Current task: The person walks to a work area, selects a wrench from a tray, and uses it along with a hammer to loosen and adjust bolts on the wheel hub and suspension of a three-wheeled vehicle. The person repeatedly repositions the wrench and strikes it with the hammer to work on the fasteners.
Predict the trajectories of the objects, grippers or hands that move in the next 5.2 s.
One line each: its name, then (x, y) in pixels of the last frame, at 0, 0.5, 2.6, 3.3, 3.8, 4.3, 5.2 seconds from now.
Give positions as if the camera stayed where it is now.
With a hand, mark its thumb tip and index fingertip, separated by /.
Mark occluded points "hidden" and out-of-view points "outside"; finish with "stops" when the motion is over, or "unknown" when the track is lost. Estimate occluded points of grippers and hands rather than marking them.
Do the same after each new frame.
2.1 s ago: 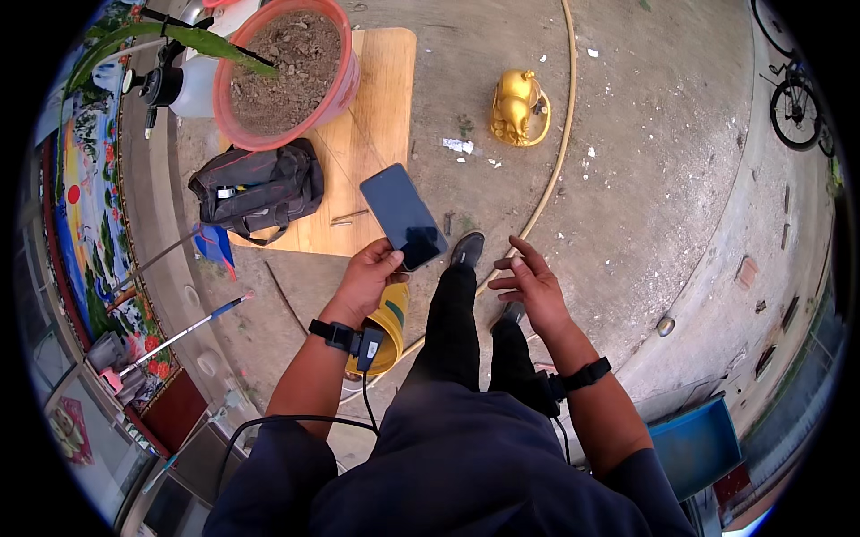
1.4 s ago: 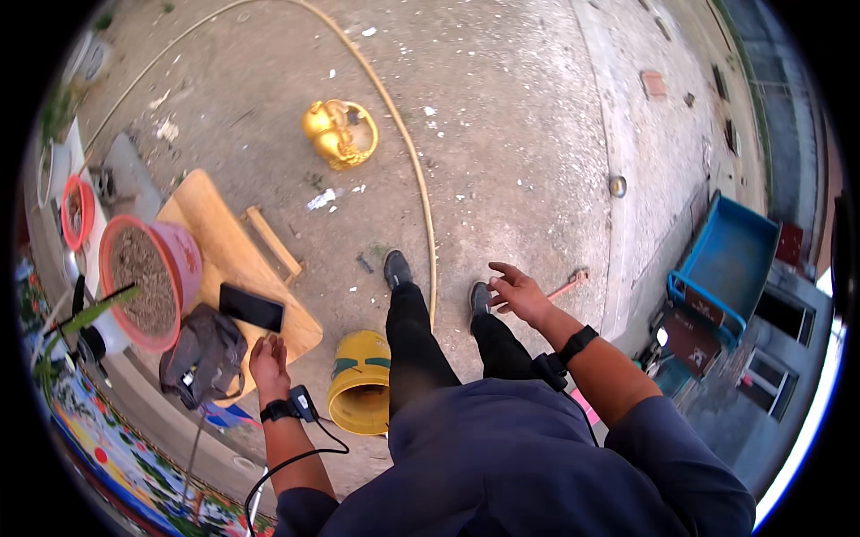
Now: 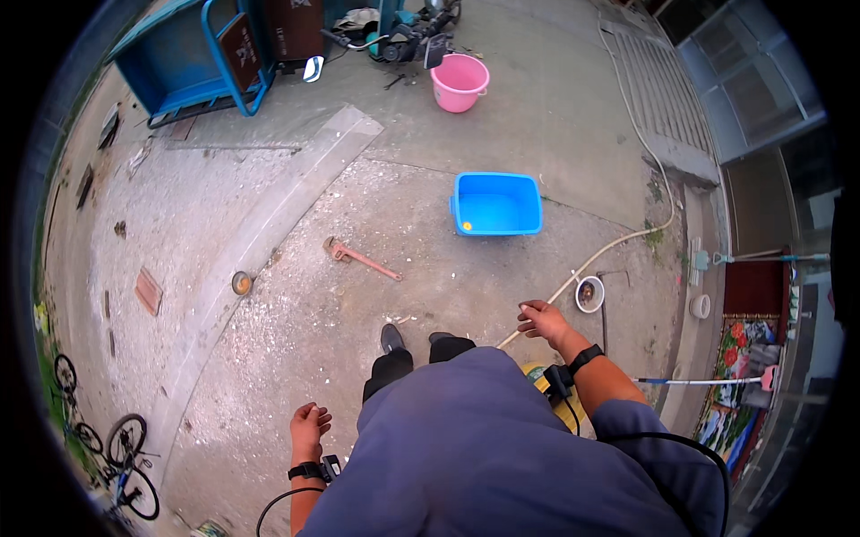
left hand: (314, 408)/(315, 405) (358, 282)/(356, 279) (585, 39)/(579, 43) outside outside outside outside
right hand: (523, 307)/(520, 307) (559, 370)/(552, 370) (658, 69)/(655, 74) outside outside outside outside

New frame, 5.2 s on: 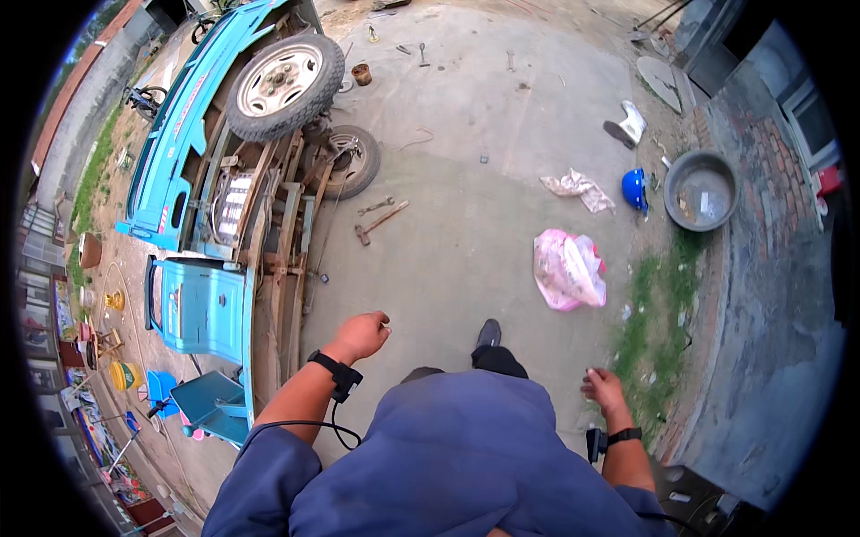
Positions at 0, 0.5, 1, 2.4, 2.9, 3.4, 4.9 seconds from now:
left hand: (388, 328)/(384, 320) (474, 140)/(475, 140) (457, 56)/(455, 58) outside outside outside (384, 9)/(383, 13)
right hand: (587, 372)/(586, 371) (367, 59)/(347, 55) outside outside outside outside outside/(392, 0)

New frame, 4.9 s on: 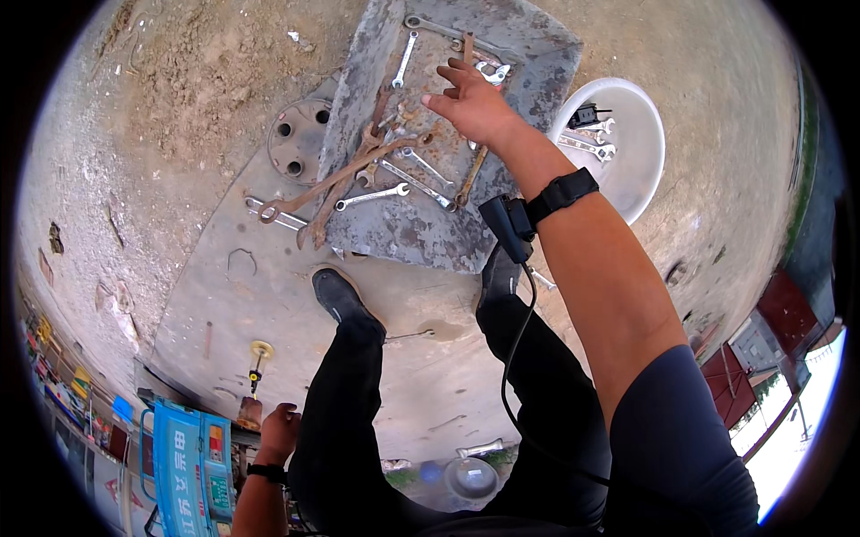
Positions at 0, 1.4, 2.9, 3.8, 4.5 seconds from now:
left hand: (297, 414)/(292, 408) (344, 489)/(337, 476) (355, 509)/(348, 495) (355, 507)/(349, 493) (334, 493)/(328, 480)
right hand: (423, 99)/(441, 70) (551, 457)/(551, 437) (534, 463)/(531, 447) (536, 459)/(530, 443) (537, 436)/(537, 414)

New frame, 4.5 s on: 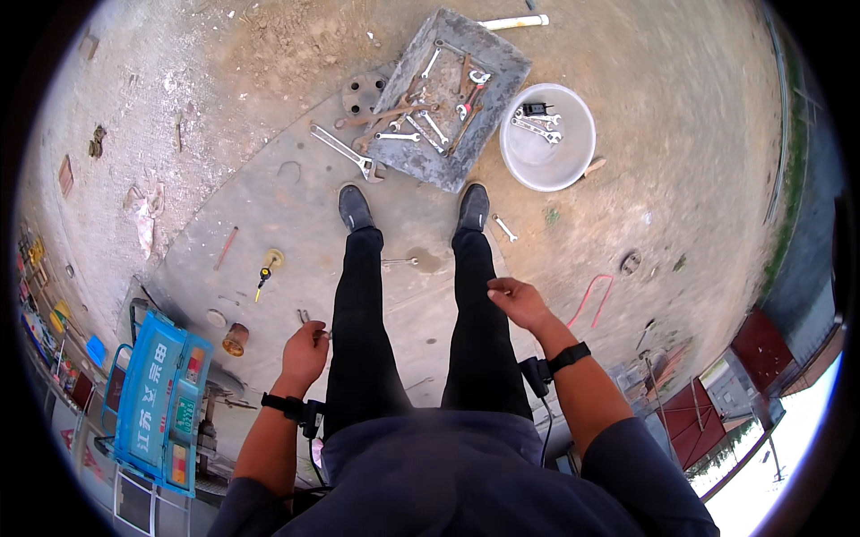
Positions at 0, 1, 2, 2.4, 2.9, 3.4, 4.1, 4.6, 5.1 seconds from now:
rusty yellowish combination wrench: (462, 132) (464, 144) (302, 382) hidden hidden hidden hidden hidden hidden
left hand: (323, 335)/(319, 327) (305, 342)/(304, 343) (78, 408)/(144, 313) unknown
right hand: (490, 293)/(490, 283) (467, 142)/(463, 140) (458, 511)/(414, 448) outside unknown

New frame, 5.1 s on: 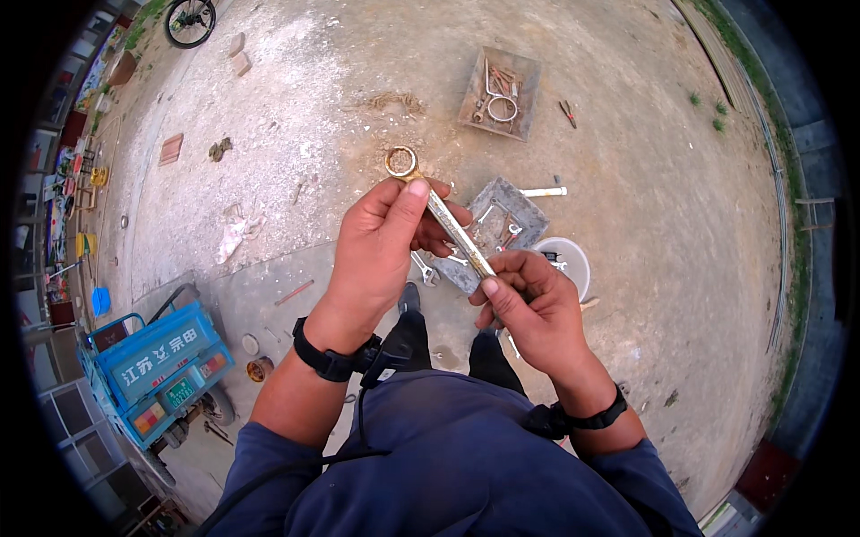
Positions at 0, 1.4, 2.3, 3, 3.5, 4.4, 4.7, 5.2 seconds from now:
rusty yellowish combination wrench: (451, 227) (433, 206) (437, 205) (434, 217) (432, 206) (440, 204) (455, 221) (450, 225)
left hand: (419, 187)/(443, 190) (457, 226)/(451, 209) (455, 224)/(468, 229) (414, 204)/(431, 190) (483, 247)/(467, 214) (478, 240)/(478, 217) (426, 199)/(442, 192) (419, 196)/(426, 185)

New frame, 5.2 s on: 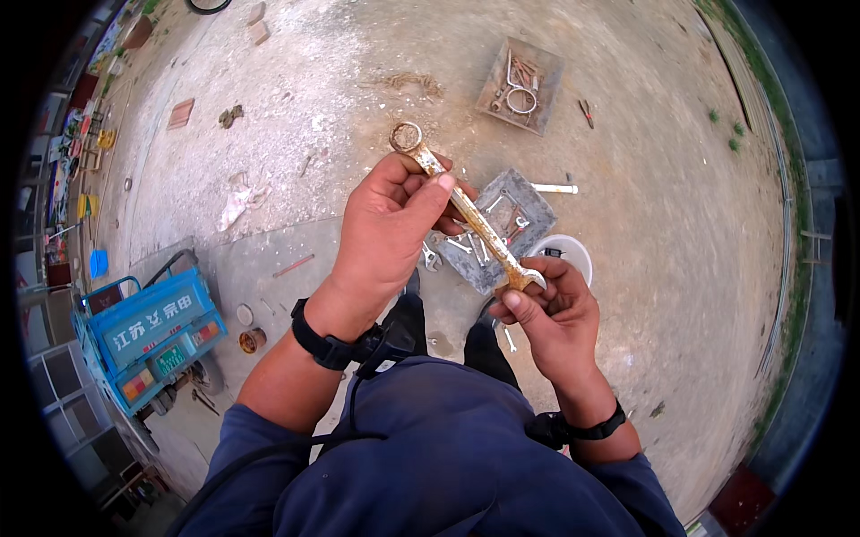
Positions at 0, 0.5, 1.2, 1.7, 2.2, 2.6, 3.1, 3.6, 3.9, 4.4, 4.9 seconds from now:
rusty yellowish combination wrench: (469, 211) (468, 214) (458, 219) (459, 218) (460, 216) (458, 220) (495, 291) (489, 288) (485, 272) (498, 267) (498, 267)
left hand: (442, 177)/(449, 167) (450, 199)/(451, 173) (412, 173)/(439, 176) (425, 197)/(442, 175) (422, 192)/(439, 177) (424, 189)/(442, 188) (406, 294)/(404, 298) (422, 313)/(419, 316) (434, 299)/(432, 302) (427, 301)/(425, 304) (372, 360)/(369, 359)
right hand: (512, 293)/(523, 263) (512, 295)/(523, 265) (504, 306)/(514, 272) (506, 301)/(518, 268) (507, 299)/(519, 267) (504, 294)/(511, 266) (502, 304)/(503, 303) (479, 308)/(484, 300) (477, 289)/(480, 287) (500, 314)/(504, 309) (563, 333)/(562, 329)

